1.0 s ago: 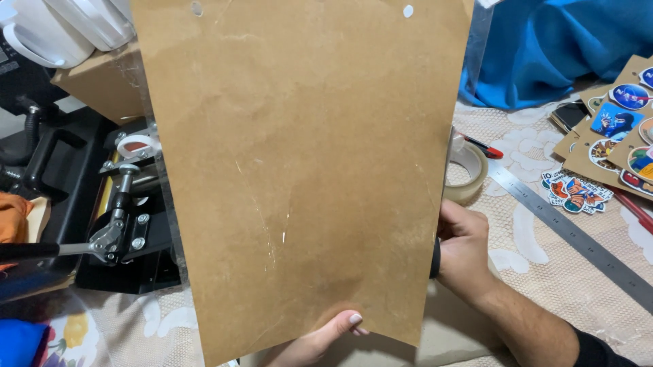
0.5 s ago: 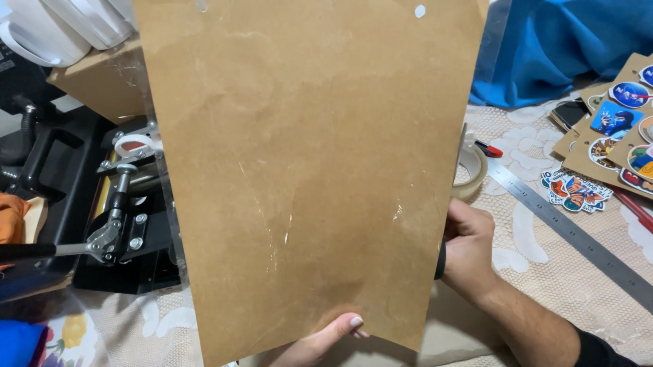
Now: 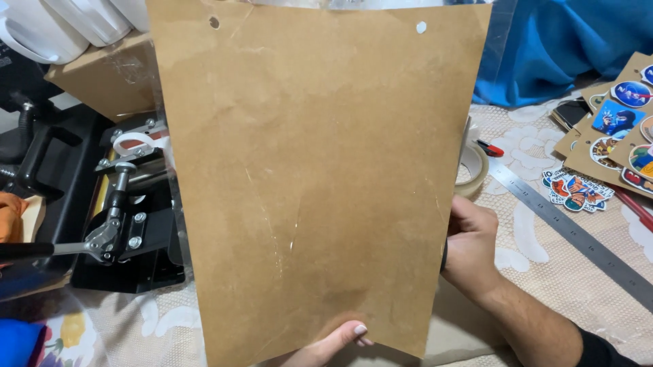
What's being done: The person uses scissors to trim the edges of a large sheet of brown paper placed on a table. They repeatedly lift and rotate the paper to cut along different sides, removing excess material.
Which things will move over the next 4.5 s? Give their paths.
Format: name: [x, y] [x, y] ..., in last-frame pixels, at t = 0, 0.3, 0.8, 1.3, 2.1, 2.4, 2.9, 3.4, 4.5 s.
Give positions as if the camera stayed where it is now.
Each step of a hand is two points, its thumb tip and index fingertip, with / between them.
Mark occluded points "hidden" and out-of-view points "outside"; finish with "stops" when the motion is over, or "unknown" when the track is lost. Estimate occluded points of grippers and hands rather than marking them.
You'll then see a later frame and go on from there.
brown paper sheet with two holes: [316, 179] [315, 179] [317, 189] [319, 189] [321, 189] [322, 190] [333, 192] [335, 193] [310, 192]
black-handled scissors: [446, 243] [445, 243] [452, 235] [453, 232] hidden hidden [468, 229] [474, 227] [428, 204]
left hand: [362, 321]/[366, 344] [363, 322]/[365, 345] [367, 327]/[372, 348] [368, 328]/[371, 348] [369, 329]/[374, 350] [370, 330]/[374, 352] [372, 334]/[373, 351] [372, 333]/[374, 351] [341, 318]/[353, 344]
right hand: [403, 223]/[419, 215] [403, 223]/[418, 212] [409, 217]/[422, 207] [409, 217]/[424, 208] [412, 214]/[425, 205] [415, 212]/[428, 205] [428, 203]/[443, 198] [434, 201]/[448, 196] [403, 205]/[402, 182]

